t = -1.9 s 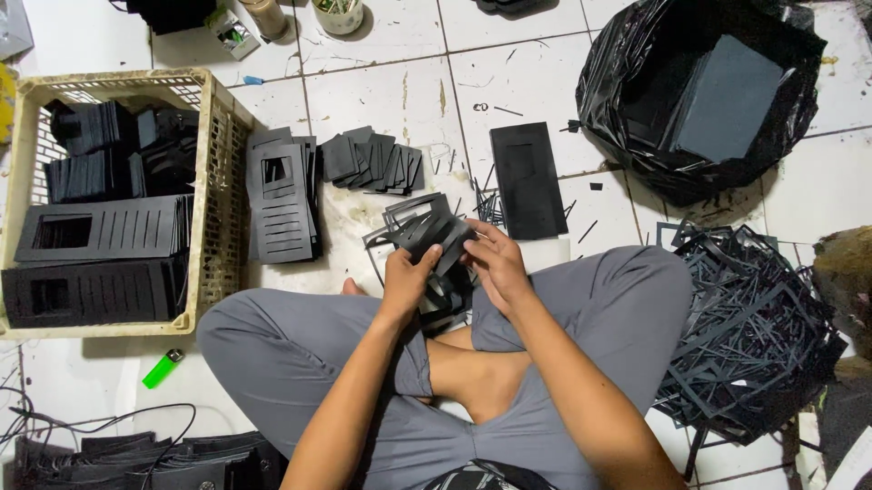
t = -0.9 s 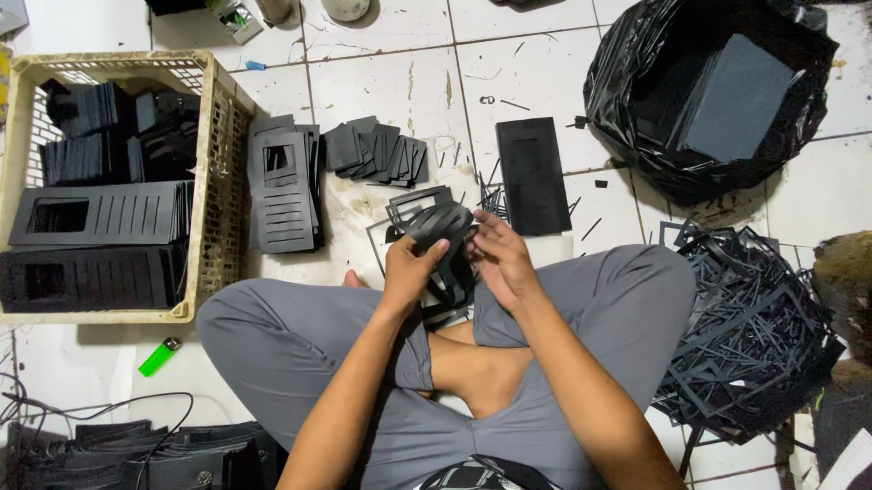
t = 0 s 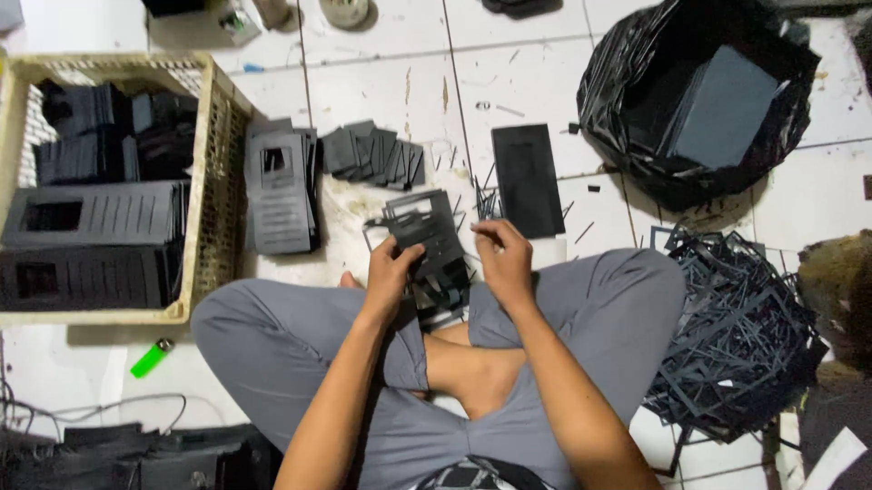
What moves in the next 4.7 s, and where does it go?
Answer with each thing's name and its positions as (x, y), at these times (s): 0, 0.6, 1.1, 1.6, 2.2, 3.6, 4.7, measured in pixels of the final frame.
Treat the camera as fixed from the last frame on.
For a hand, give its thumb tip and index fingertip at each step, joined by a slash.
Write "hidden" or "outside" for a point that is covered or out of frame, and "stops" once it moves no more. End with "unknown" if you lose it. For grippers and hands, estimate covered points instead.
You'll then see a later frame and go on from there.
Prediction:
black slotted wallet panel: (428, 238) (433, 239) (437, 237) (434, 245) (371, 215) (293, 191) (293, 191)
black slotted wallet panel: (527, 181) (527, 181) (527, 181) (527, 181) (527, 181) (527, 181) (533, 204)
bunch of black frame-shaped offcuts: (425, 261) (425, 261) (425, 261) (425, 261) (425, 261) (428, 243) (434, 253)
left hand: (421, 247)/(417, 241) (437, 254)/(439, 246) (438, 251)/(440, 239) (428, 254)/(426, 241) (362, 228)/(335, 192) (425, 260)/(404, 241) (426, 241)/(431, 231)
right hand: (478, 242)/(469, 232) (449, 246)/(447, 236) (454, 242)/(449, 234) (490, 231)/(486, 227) (485, 256)/(469, 246) (434, 268)/(442, 241) (540, 210)/(544, 198)

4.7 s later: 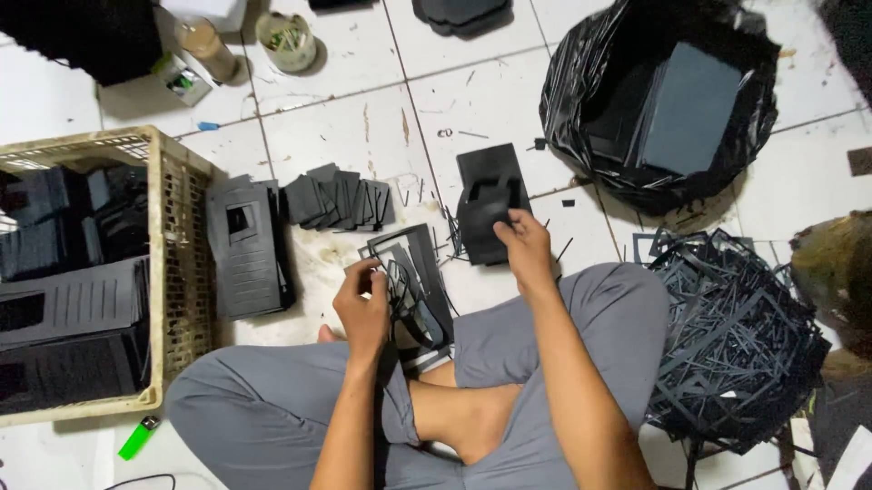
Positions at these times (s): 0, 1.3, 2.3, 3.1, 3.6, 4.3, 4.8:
black slotted wallet panel: (489, 218) (408, 293) (403, 281) (412, 281) (412, 285) (406, 272) (399, 271)
left hand: (378, 276)/(381, 264) (388, 272)/(395, 285) (375, 266)/(385, 270) (408, 274)/(404, 273) (396, 270)/(394, 267) (408, 276)/(404, 274) (385, 265)/(384, 268)
right hand: (495, 226)/(498, 212) (402, 282)/(401, 278) (449, 248)/(450, 240) (413, 280)/(412, 271) (413, 274)/(412, 274) stops

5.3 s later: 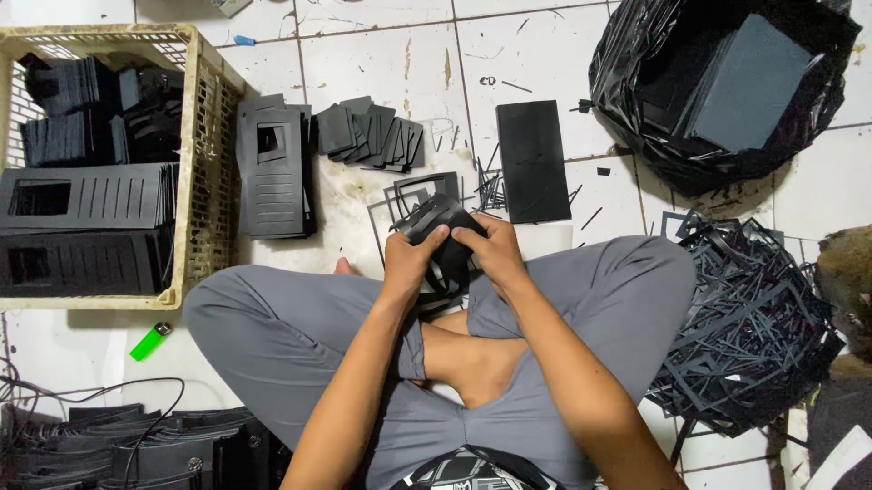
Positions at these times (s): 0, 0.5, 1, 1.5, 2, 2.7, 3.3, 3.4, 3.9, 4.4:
black slotted wallet panel: (444, 229) (439, 226) (437, 228) (423, 225) (432, 225) stops
left hand: (448, 226)/(443, 231) (433, 221)/(429, 220) (447, 231)/(442, 230) (423, 220)/(424, 222) (442, 234)/(435, 233) (418, 223)/(423, 224) (435, 227)/(428, 222) (430, 225)/(424, 218) (429, 230)/(422, 221) (422, 231)/(421, 224)
right hand: (454, 233)/(456, 234) (452, 230)/(450, 230) (456, 234)/(454, 233) (450, 232)/(448, 233) (450, 236)/(450, 236) (469, 226)/(466, 212) (456, 233)/(490, 184) (450, 232)/(446, 219) (492, 213)/(489, 210) (452, 228)/(456, 229)

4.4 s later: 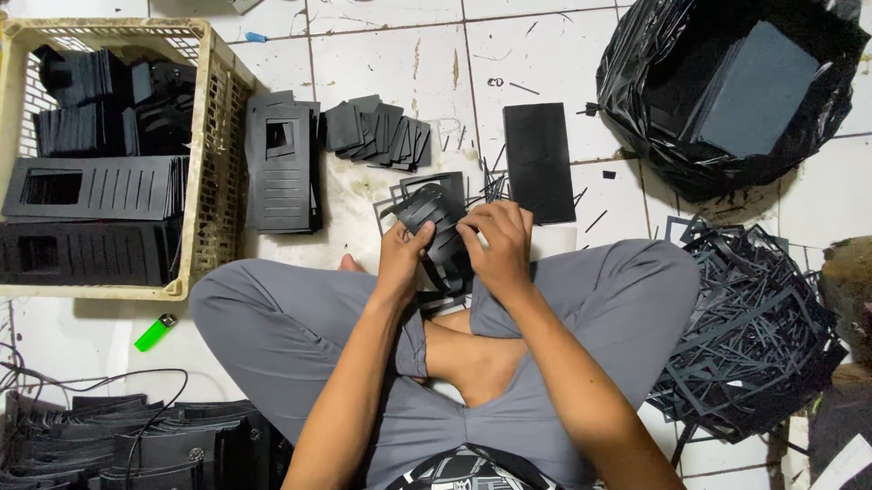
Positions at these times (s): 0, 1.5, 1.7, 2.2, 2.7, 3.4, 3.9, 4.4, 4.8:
black slotted wallet panel: (435, 218) (442, 224) (442, 229) (448, 225) (453, 241) (444, 216) (443, 224) (452, 226) (442, 225)
left hand: (425, 227)/(424, 220) (446, 232)/(445, 228) (434, 226)/(436, 229) (436, 223)/(437, 222) (440, 221)/(444, 215) (426, 213)/(431, 213) (440, 234)/(439, 219) (438, 236)/(439, 213) (435, 234)/(435, 211)
right hand: (455, 223)/(459, 225) (461, 227)/(461, 214) (462, 230)/(461, 219) (469, 224)/(467, 211) (452, 244)/(451, 230) (490, 212)/(469, 203) (449, 229)/(447, 217) (485, 213)/(484, 207) (454, 225)/(451, 207)

